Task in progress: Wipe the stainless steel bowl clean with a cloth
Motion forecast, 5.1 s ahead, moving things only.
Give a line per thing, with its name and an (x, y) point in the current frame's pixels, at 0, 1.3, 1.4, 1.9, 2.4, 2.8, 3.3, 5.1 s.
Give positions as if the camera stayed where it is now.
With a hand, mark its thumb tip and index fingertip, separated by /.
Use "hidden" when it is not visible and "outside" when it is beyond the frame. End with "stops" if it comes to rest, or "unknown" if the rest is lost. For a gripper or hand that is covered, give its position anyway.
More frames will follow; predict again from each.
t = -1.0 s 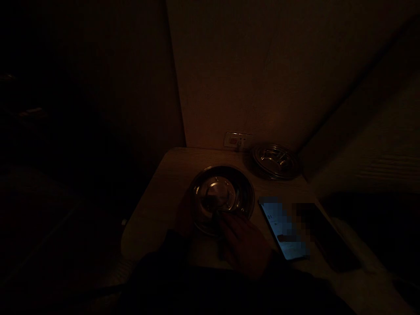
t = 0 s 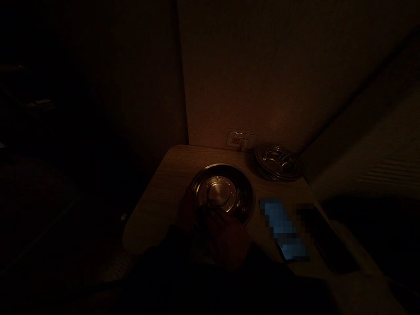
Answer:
dark cleaning cloth: (204, 218) (213, 213) (212, 214) (221, 200) (209, 213) (217, 199) (211, 203) (200, 207)
right hand: (208, 232)/(201, 213) (218, 220)/(211, 205) (219, 221)/(211, 205) (222, 213)/(215, 198) (218, 219)/(209, 206) (219, 211)/(212, 197) (212, 215)/(206, 201) (202, 218)/(193, 201)

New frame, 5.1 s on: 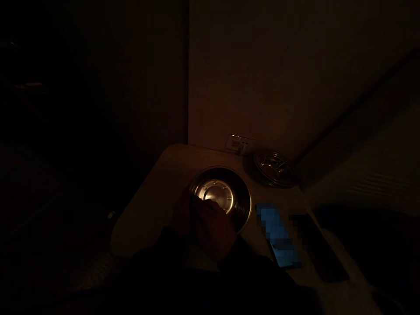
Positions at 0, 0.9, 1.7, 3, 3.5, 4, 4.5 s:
dark cleaning cloth: (196, 209) (208, 226) (203, 225) (215, 231) (214, 230) (203, 225) (219, 226)
left hand: (186, 189)/(195, 191) (188, 184)/(200, 193) (187, 185)/(201, 188) (192, 191)/(203, 192) (191, 194)/(199, 193) (190, 191)/(199, 189) (187, 185)/(200, 189)
right hand: (197, 220)/(189, 203) (211, 250)/(204, 226) (209, 238)/(203, 222) (219, 251)/(212, 225) (214, 250)/(209, 225) (204, 251)/(195, 222) (227, 242)/(214, 228)

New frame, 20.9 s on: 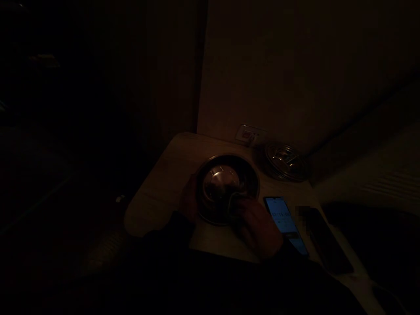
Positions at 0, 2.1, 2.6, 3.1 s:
dark cleaning cloth: (234, 205) (208, 214) (213, 201) (221, 196)
right hand: (242, 223)/(231, 213) (219, 223)/(213, 209) (212, 206)/(205, 205) (221, 210)/(214, 194)

